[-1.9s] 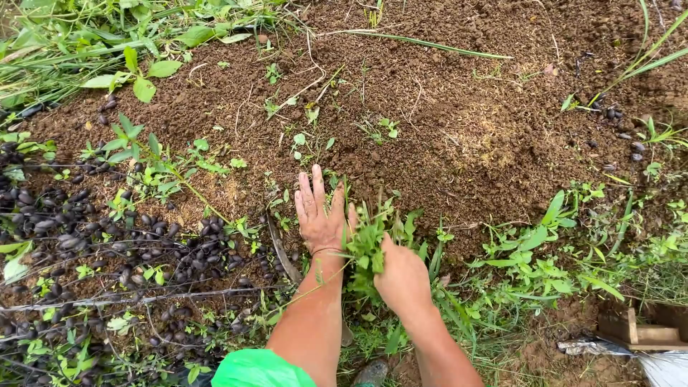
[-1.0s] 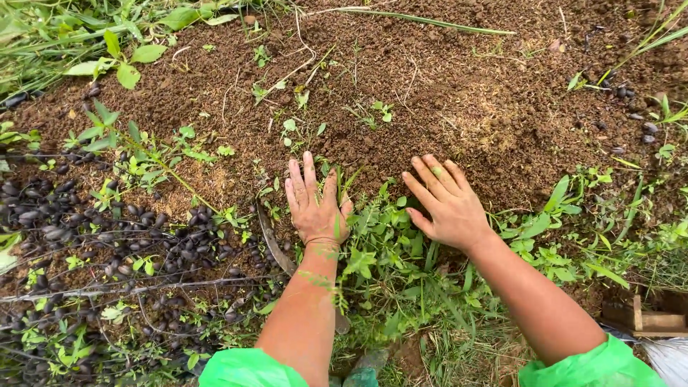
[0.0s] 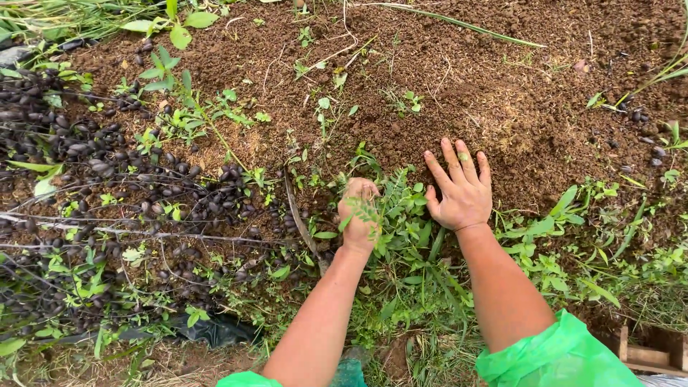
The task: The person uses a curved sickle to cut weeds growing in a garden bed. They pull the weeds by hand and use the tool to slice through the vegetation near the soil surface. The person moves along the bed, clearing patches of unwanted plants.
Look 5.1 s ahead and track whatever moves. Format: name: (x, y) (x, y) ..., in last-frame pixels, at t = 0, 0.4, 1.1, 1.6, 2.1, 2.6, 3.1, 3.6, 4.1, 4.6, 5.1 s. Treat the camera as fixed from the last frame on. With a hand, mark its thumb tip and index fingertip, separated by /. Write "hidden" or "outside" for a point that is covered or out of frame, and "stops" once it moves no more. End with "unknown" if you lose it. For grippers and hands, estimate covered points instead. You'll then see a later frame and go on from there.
small tuft of grass: (359, 185) (360, 218) (365, 253) hidden hidden hidden hidden hidden hidden hidden hidden
weed clump with soil-covered roots: hidden hidden (389, 255) (389, 255) (390, 298) (403, 310) hidden hidden hidden hidden hidden
broad-leaved weed clump: hidden hidden hidden hidden hidden hidden (405, 275) (392, 273) (386, 296) (417, 300) (417, 300)
left hand: (357, 184)/(371, 190) (358, 213)/(372, 230) (378, 277)/(386, 294) (405, 248)/(397, 212) (383, 331)/(392, 320) (393, 271)/(387, 239) (388, 281)/(394, 273) (367, 260)/(377, 259) (399, 331)/(408, 325) (390, 269)/(414, 243) (383, 256)/(393, 253)

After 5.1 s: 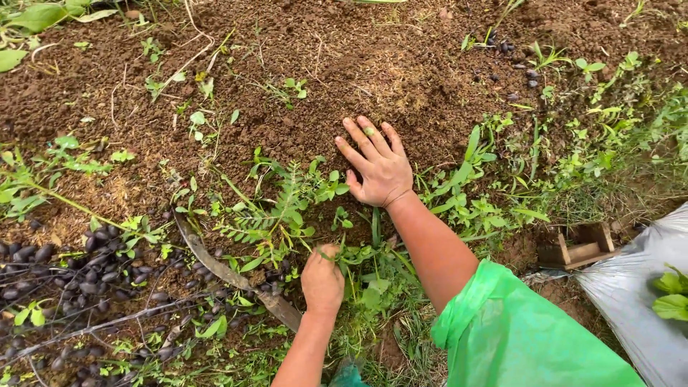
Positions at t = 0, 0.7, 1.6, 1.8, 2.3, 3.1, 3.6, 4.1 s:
long-stemmed weed clump: (353, 256) (345, 267) (362, 293) (369, 322) hidden hidden hidden hidden
left hand: (328, 262)/(338, 255) (333, 278)/(317, 260) (341, 311)/(344, 307) (367, 355)/(359, 345) (321, 275)/(341, 280) (362, 306)/(373, 308) (360, 272)/(364, 268) (366, 230)/(338, 233)

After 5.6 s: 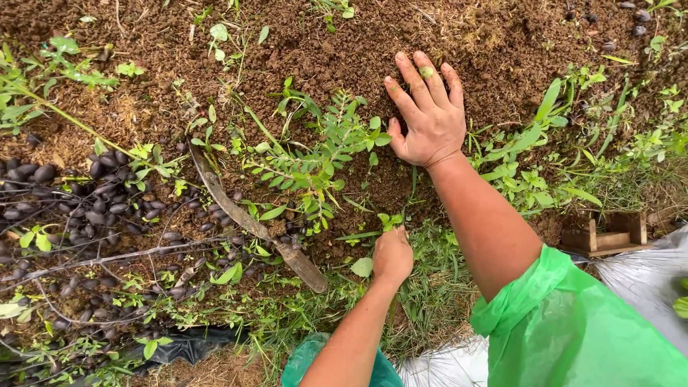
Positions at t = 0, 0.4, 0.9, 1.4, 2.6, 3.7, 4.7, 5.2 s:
curved sickle with wooden handle: (257, 229) (257, 229) (257, 229) (257, 229) (548, 182) (548, 170) (529, 228) (542, 300)
left hand: (400, 231)/(407, 246) (399, 234)/(409, 251) (409, 235)/(419, 250) (406, 235)/(398, 238) (451, 232)/(447, 203) (406, 236)/(405, 242) (429, 271)/(428, 276) (438, 285)/(425, 283)
right hand: (391, 117)/(383, 76) (391, 118)/(382, 78) (390, 123)/(383, 84) (310, 275)/(306, 263) (545, 246)/(556, 252) (529, 233)/(531, 232) (534, 275)/(536, 275) (547, 329)/(555, 327)

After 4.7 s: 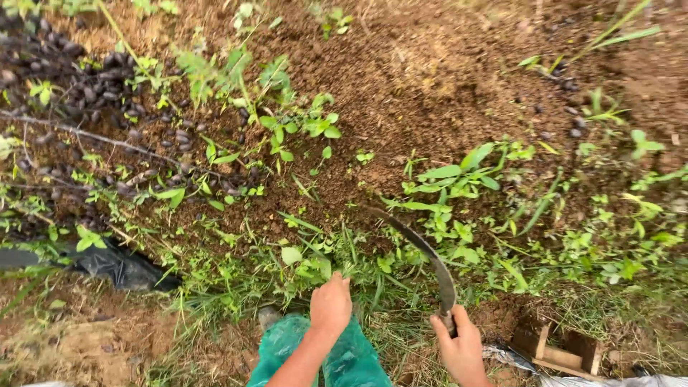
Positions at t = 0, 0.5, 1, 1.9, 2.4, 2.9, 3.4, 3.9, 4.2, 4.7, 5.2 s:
curved sickle with wooden handle: (443, 275) (436, 352) outside outside outside outside outside outside outside outside outside
left hand: (346, 279)/(345, 285) (342, 287)/(336, 286) (307, 325)/(298, 318) outside outside outside outside outside outside outside outside
right hand: (433, 319)/(436, 321) (430, 380)/(441, 385) unknown

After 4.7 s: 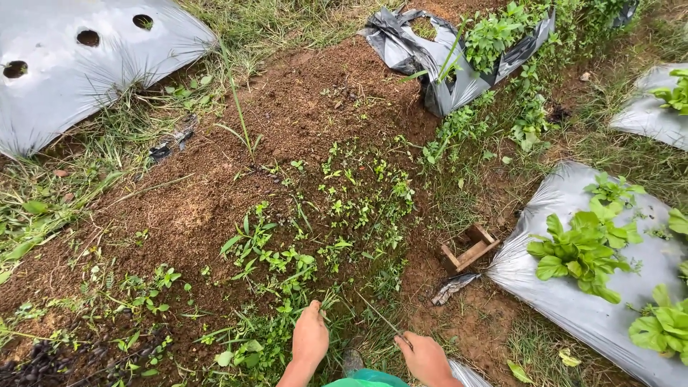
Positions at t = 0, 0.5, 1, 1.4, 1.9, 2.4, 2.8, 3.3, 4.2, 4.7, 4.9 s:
curved sickle with wooden handle: (383, 318) (376, 311) (384, 323) (391, 316) (352, 338) (322, 351) (353, 322) (346, 274) (299, 220) (295, 222) (292, 226)
weed with long narrow leaves: (247, 238) (247, 238) (247, 238) (247, 238) (247, 238) (247, 238) (247, 238) (247, 238) (257, 242) (262, 248) (265, 250)
left hand: (315, 314)/(320, 306) (329, 300)/(326, 299) (340, 301)/(338, 294) (340, 300)/(337, 292) (305, 326)/(313, 329) (275, 335)/(282, 338) (263, 346)/(253, 338) (269, 303)/(263, 303) (257, 255)/(253, 255) (265, 254)/(264, 258) (268, 258)/(266, 261)
right hand: (395, 337)/(401, 342) (386, 331)/(393, 344) (396, 342)/(406, 357) (399, 344)/(403, 350) (367, 363)/(380, 374) (345, 373)/(354, 384) (361, 357)/(372, 359) (364, 309)/(372, 310) (326, 236)/(332, 232) stops

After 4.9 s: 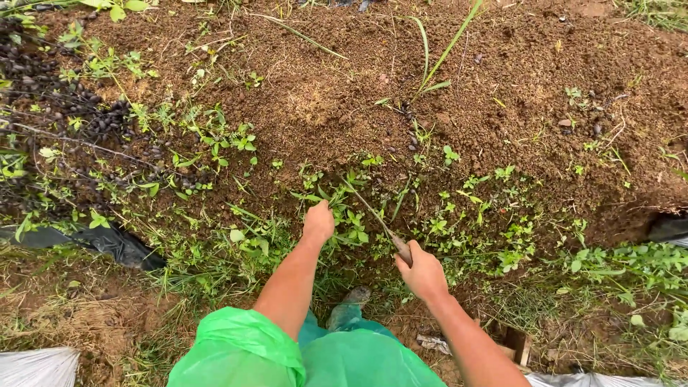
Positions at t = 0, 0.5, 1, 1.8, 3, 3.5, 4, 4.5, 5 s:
curved sickle with wooden handle: (376, 216) (413, 227) (408, 228) (376, 210) (394, 243) (400, 255) (407, 262) (408, 272) (422, 303)
weed with long narrow leaves: (333, 199) (350, 178) (343, 196) (335, 195) (330, 242) hidden hidden hidden hidden
left hand: (328, 211)/(326, 208) (338, 184)/(328, 201) (340, 191)/(337, 198) (333, 209)/(333, 209) (318, 244)/(316, 247) (330, 204)/(333, 211) (344, 202)/(327, 216) (327, 253)/(322, 261) (358, 224)/(344, 207)
right hand: (396, 259)/(403, 257) (408, 279)/(416, 287) (413, 275)/(420, 280) (407, 251)/(412, 244) (398, 286)/(407, 291) (403, 297)/(411, 302) (409, 307)/(418, 315) (410, 317)/(419, 324) (411, 343)/(419, 354)

